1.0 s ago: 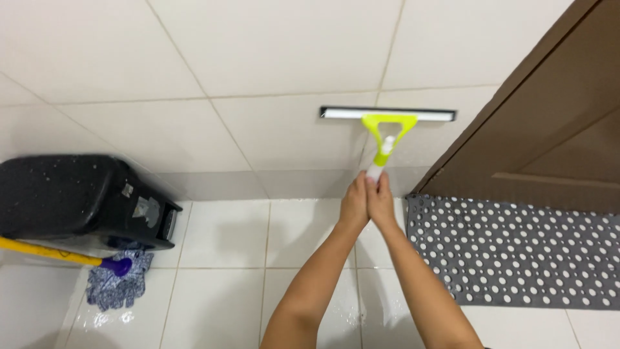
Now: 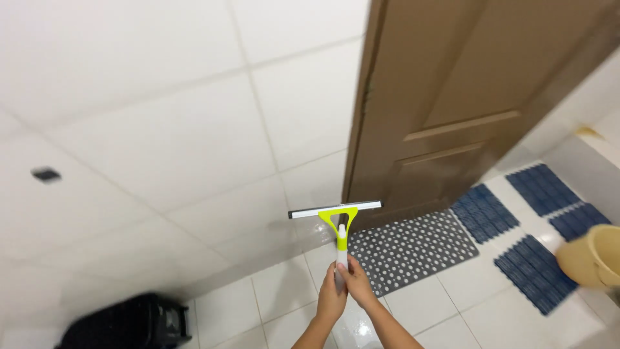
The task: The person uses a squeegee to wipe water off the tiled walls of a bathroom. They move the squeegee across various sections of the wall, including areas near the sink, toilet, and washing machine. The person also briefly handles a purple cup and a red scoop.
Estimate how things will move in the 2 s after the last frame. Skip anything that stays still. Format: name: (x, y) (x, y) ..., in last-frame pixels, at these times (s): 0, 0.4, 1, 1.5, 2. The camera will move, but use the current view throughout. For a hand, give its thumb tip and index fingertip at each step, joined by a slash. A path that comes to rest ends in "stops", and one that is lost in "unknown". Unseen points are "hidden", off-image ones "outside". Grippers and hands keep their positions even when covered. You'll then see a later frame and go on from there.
lime green and white squeegee: (342, 232) (455, 231) outside outside outside
left hand: (347, 281)/(337, 259) (396, 302)/(393, 282) outside outside outside
right hand: (339, 264)/(341, 254) (416, 266)/(420, 257) outside outside outside

